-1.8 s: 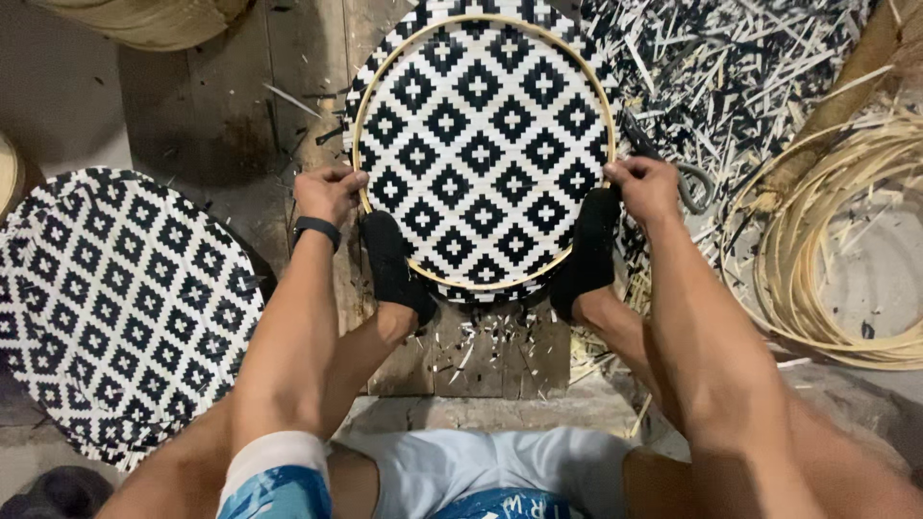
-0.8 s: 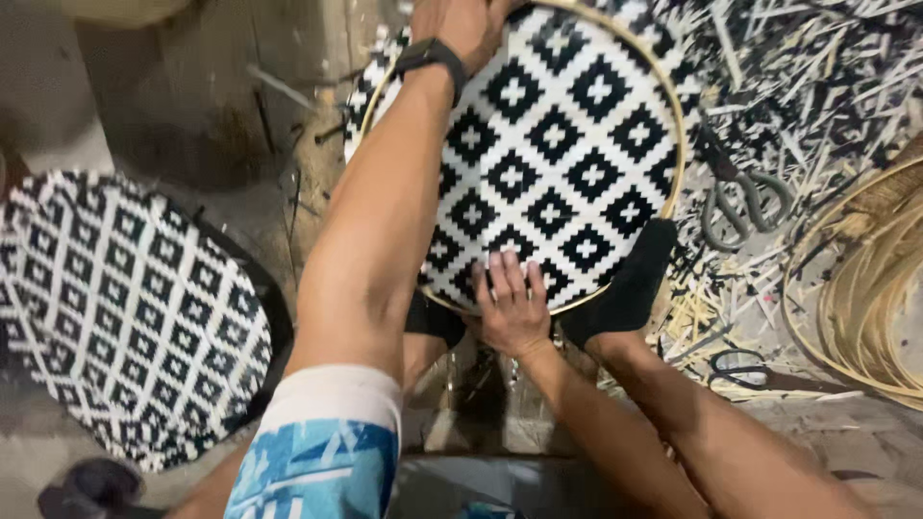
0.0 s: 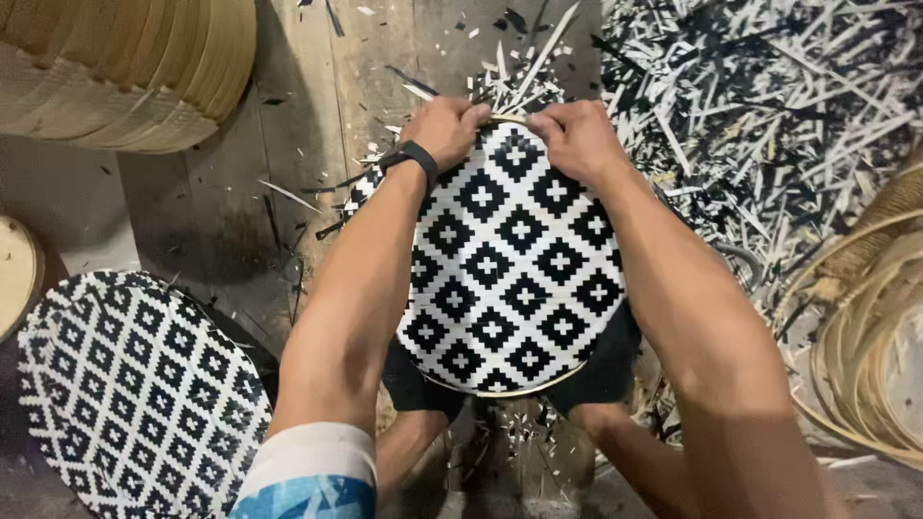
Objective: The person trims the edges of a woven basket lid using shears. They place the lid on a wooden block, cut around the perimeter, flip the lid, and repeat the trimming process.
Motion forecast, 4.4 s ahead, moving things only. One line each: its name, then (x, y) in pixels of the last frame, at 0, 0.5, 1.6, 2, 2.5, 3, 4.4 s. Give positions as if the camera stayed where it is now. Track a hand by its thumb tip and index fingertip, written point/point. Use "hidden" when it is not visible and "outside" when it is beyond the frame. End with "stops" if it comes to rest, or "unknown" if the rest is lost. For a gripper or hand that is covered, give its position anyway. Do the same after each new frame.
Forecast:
bamboo hoop: (498, 255) (494, 263) (506, 271) (498, 277) (493, 274) stops
black and white woven mat: (498, 255) (493, 262) (506, 270) (493, 278) stops
left hand: (482, 110)/(473, 125) (482, 116)/(468, 125) (495, 116)/(468, 123) (348, 220)/(348, 232) (359, 212)/(342, 222) (348, 249)/(365, 270) (352, 239)/(375, 254)
right hand: (534, 128)/(533, 130) (604, 168)/(598, 195) (523, 73)/(518, 77) (396, 169)/(460, 161) (383, 159)/(414, 122) (357, 209)/(429, 182) (630, 187)/(632, 211)

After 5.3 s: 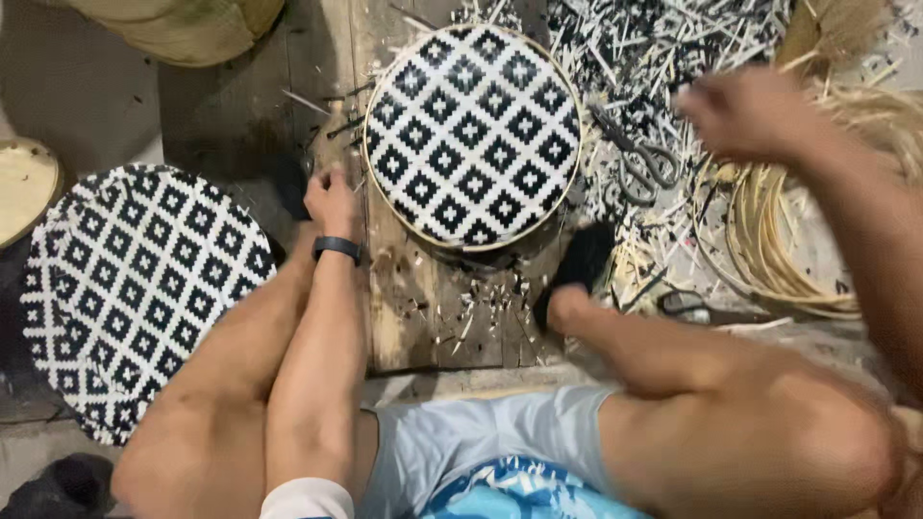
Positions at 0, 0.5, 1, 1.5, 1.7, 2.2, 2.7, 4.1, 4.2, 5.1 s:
bamboo hoop: (473, 137) (460, 174) (486, 132) (476, 181) (466, 175) (479, 170) (470, 189) (465, 191) (464, 195) (472, 191)
black and white woven mat: (473, 136) (460, 173) (486, 139) (476, 181) (466, 175) (479, 170) (470, 189) (465, 191) (464, 195) (472, 191)
round wooden block: hidden hidden (486, 132) (478, 187) (468, 185) (480, 179) (469, 195) (464, 194) (464, 198) (472, 190)
grey-handled shears: (632, 153) (632, 153) (632, 153) (632, 153) (632, 153) (632, 153) (624, 146) (616, 159) (599, 188) (589, 208)
left hand: (336, 167)/(332, 177) (342, 161)/(363, 172) (296, 112)/(337, 123) (371, 175)/(369, 177) (410, 177)/(362, 180) (457, 196)/(403, 163) (455, 211)/(392, 186) (447, 184)/(439, 127) (453, 177)/(438, 129) (452, 208)/(394, 186)
right hand: (677, 104)/(695, 102) (574, 131)/(567, 158) (678, 52)/(626, 79) (580, 153)/(573, 162) (518, 157)/(539, 123) (488, 164)/(487, 111) (618, 155)/(641, 143) (600, 162)/(615, 173) (598, 191)/(611, 185) (590, 212)/(602, 218)

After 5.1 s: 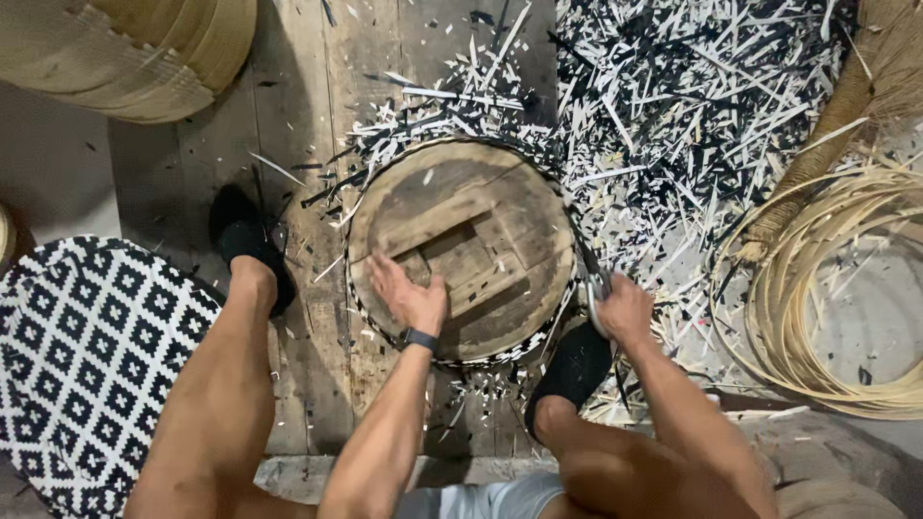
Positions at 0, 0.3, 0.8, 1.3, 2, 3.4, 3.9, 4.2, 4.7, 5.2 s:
grey-handled shears: (591, 274) (585, 282) (588, 288) (588, 278) (583, 243) (595, 255) (586, 249) (567, 216) (564, 199) (572, 217)
left hand: (438, 275)/(372, 251) (435, 275)/(375, 250) (436, 277)/(374, 249) (433, 276)/(373, 249) (431, 276)/(372, 246) (426, 274)/(384, 224) (426, 269)/(391, 222) (427, 268)/(390, 220) (427, 270)/(390, 216) (447, 285)/(370, 291)
right hand: (592, 283)/(604, 287) (579, 298)/(600, 289) (580, 311)/(589, 300) (587, 297)/(600, 300) (589, 258)/(605, 269) (605, 268)/(617, 270) (597, 258)/(611, 269) (586, 231)/(605, 219) (582, 211)/(596, 205) (582, 235)/(606, 217)

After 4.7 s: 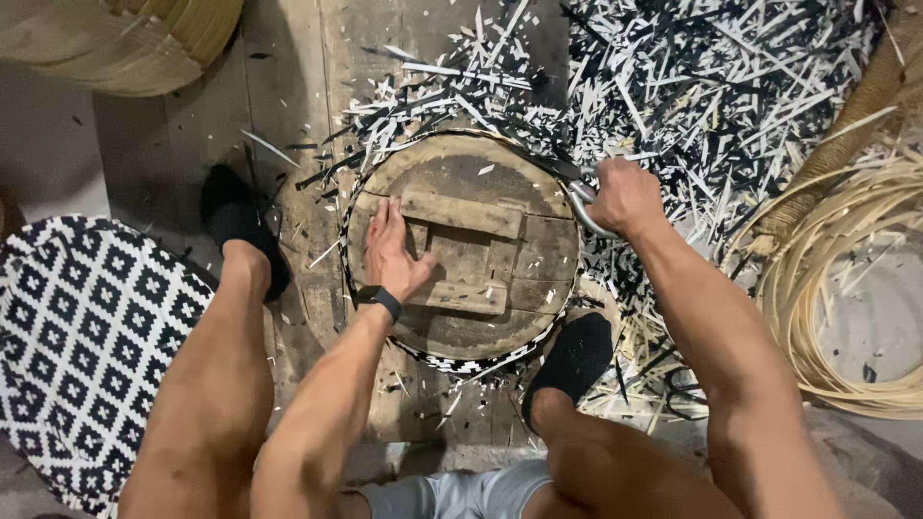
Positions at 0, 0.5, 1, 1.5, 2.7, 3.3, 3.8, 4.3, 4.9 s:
bamboo hoop: (461, 249) (459, 250) (461, 255) (455, 254) (450, 252) (446, 241) (445, 237) (435, 225) (446, 226)
black and white woven mat: (461, 249) (459, 250) (461, 255) (455, 254) (450, 252) (446, 241) (445, 237) (435, 225) (446, 226)
round wooden block: (461, 247) (459, 248) (460, 254) (454, 254) (450, 252) (446, 241) (445, 237) (436, 225) (446, 226)
grey-handled shears: (574, 182) (580, 201) (569, 184) (575, 205) (580, 202) (600, 248) (591, 205) (567, 269) (586, 229)
left hand: (428, 253)/(390, 196) (448, 270)/(368, 275) (451, 276)/(366, 269) (429, 269)/(367, 236) (425, 254)/(386, 200) (435, 223)/(375, 180) (427, 265)/(361, 252) (427, 257)/(361, 260) (437, 260)/(365, 258)
right hand: (590, 195)/(605, 189) (589, 219)/(614, 201) (581, 189)/(597, 184) (587, 225)/(594, 223) (591, 220)/(607, 218) (595, 256)/(611, 251) (591, 217)/(613, 225) (561, 285)/(583, 278) (589, 244)/(596, 244)

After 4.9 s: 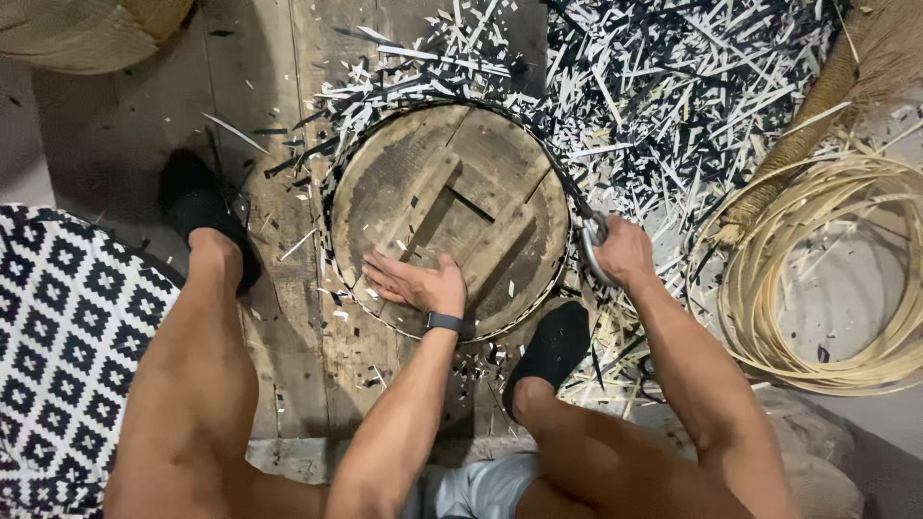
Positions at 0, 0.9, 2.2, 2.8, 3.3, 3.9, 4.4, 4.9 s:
bamboo hoop: (448, 221) (448, 228) (455, 234) (450, 236) (449, 242) (448, 245) (448, 252) (446, 255)
black and white woven mat: (448, 221) (448, 228) (455, 234) (450, 236) (449, 242) (448, 245) (448, 252) (446, 255)
round wooden block: (448, 221) (448, 228) (455, 234) (450, 236) (449, 242) (448, 245) (448, 252) (446, 255)
grey-handled shears: (588, 222) (584, 203) (585, 195) (576, 194) (583, 205) (556, 176) (564, 194) (581, 214)
left hand: (440, 255)/(368, 253) (425, 251)/(368, 217) (424, 246)/(395, 188) (428, 261)/(362, 250) (424, 261)/(359, 227) (420, 262)/(352, 233) (418, 265)/(347, 239) (410, 269)/(361, 219)
right hand: (592, 237)/(598, 237) (582, 210)/(604, 200) (601, 209)/(607, 211) (588, 204)/(603, 201) (599, 217)/(607, 217) (564, 183)/(579, 163) (574, 210)/(593, 189) (581, 219)/(600, 205)

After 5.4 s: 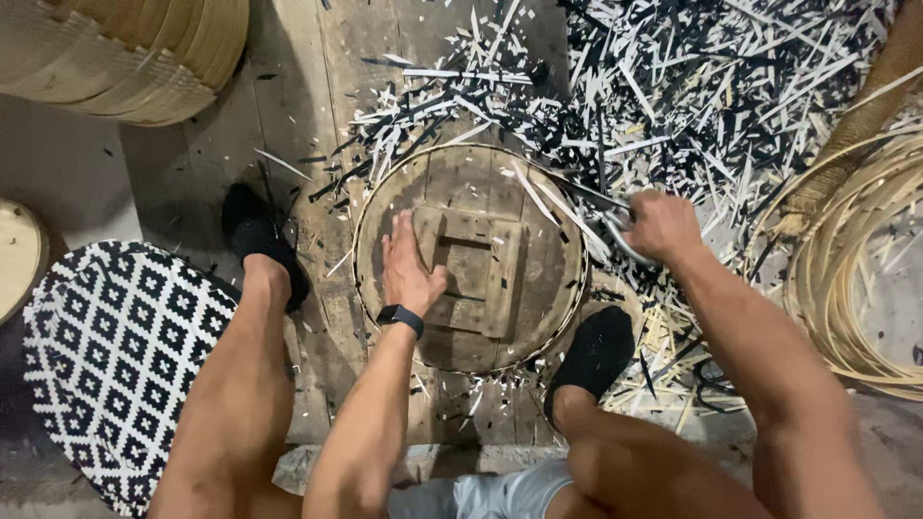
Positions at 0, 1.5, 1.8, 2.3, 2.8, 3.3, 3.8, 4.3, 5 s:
grey-handled shears: (611, 211) (572, 187) (656, 216) (683, 126) (643, 228) (646, 179) (653, 193) stops
left hand: (436, 268)/(403, 212) (442, 259)/(423, 200) (445, 254)/(426, 199) (551, 224)/(603, 209) (504, 42)/outside (529, 187)/(514, 163) (541, 204)/(519, 181) (547, 197)/(529, 162) (405, 181)/(394, 182)
right hand: (621, 222)/(634, 224) (588, 200)/(598, 197) (641, 229)/(659, 240) (662, 143)/(687, 161) (617, 235)/(625, 243) (618, 208)/(644, 214) (607, 249)/(610, 238) (561, 263)/(568, 264) (479, 146)/(498, 143)

